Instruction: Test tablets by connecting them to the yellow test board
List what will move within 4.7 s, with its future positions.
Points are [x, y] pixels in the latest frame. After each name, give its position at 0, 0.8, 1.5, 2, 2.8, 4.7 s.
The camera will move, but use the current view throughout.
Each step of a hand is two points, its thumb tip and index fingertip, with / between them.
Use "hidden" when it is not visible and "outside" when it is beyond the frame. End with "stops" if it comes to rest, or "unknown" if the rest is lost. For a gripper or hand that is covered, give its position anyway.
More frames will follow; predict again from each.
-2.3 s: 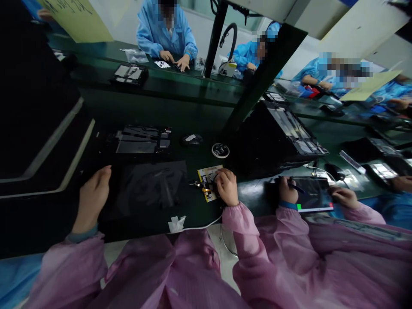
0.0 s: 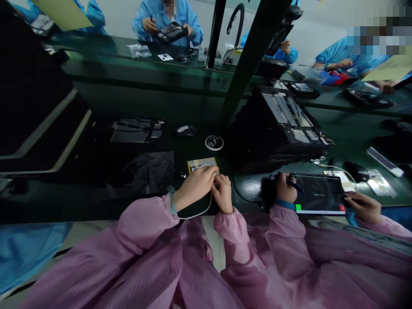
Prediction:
black tablet panel: [135, 130] [135, 130] [135, 130] [135, 130] [135, 130] [145, 139]
left hand: [216, 177]/[221, 172] [203, 187]/[208, 180] [187, 172]/[184, 175] [187, 173]/[184, 176] [104, 176]/[110, 166] [146, 123]/[146, 125]

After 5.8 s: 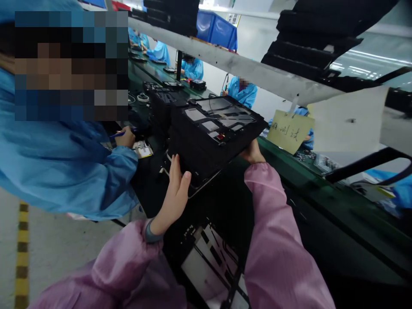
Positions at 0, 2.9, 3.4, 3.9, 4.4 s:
black tablet panel: [214, 270] [214, 270] [212, 271] [221, 279] [221, 270]
stack of black tablet panels: [216, 136] [245, 199] stops
black stylus pen: hidden hidden hidden [219, 282] [192, 220]
left hand: [188, 173]/[180, 155] [186, 161]/[184, 148] [183, 299]/[202, 256] [214, 274]/[222, 259] [202, 228]/[200, 227]
right hand: [249, 127]/[235, 135] [305, 299]/[296, 282] outside outside/[247, 307] [194, 242]/[204, 234]

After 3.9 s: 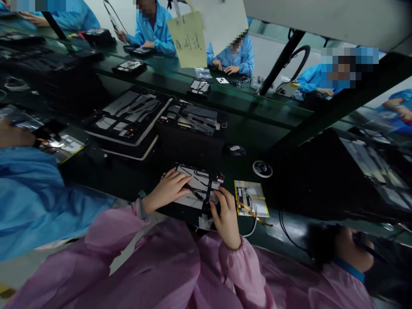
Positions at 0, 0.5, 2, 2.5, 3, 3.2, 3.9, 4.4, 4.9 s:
black tablet panel: [196, 191] [194, 186] [197, 191] [182, 196] [186, 191] stops
black stylus pen: [195, 192] [153, 168] [220, 213] [231, 204] hidden hidden hidden hidden hidden
left hand: [189, 191]/[192, 180] [163, 168]/[163, 170] [175, 188]/[171, 177] [157, 208]/[159, 183] [171, 201]/[179, 193] [234, 199]/[236, 200] [236, 199]/[234, 202] stops
right hand: [213, 203]/[212, 191] [165, 182]/[172, 174] [234, 204]/[231, 195] [229, 197]/[224, 194] [246, 199]/[243, 195] stops

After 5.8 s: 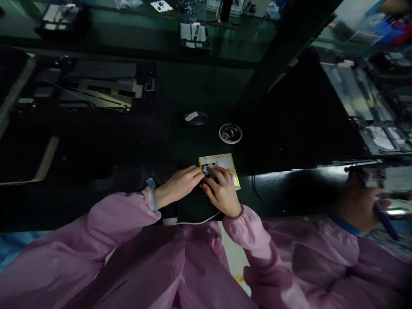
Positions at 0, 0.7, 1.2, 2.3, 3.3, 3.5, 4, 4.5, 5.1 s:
yellow test board: [219, 173] [220, 182] [216, 179] [219, 171] stops
left hand: [199, 179]/[202, 180] [213, 216]/[220, 217] [207, 216]/[211, 214] [194, 198]/[196, 199] [189, 187]/[191, 189] [189, 187]/[190, 188] [189, 187]/[191, 189] stops
right hand: [203, 184]/[202, 179] [236, 207]/[232, 200] [228, 184]/[227, 189] [202, 193]/[196, 193] [198, 188]/[193, 189] [199, 187]/[194, 188] [199, 187]/[194, 188] [197, 188]/[192, 188] [198, 189]/[196, 188]

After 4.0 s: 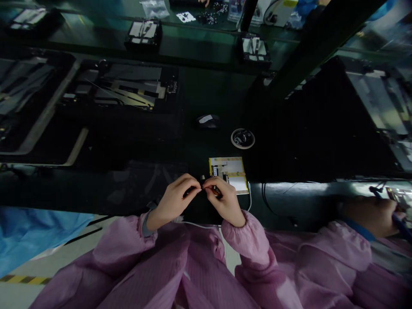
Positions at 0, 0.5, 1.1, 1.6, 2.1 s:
left hand: [198, 187]/[199, 190] [199, 187]/[200, 189] [199, 189]/[201, 192] [198, 196]/[202, 195] [135, 199]/[129, 179]
right hand: [207, 189]/[203, 188] [206, 189]/[200, 189] [207, 190]/[204, 190] [231, 171]/[225, 165] [233, 171]/[228, 164]

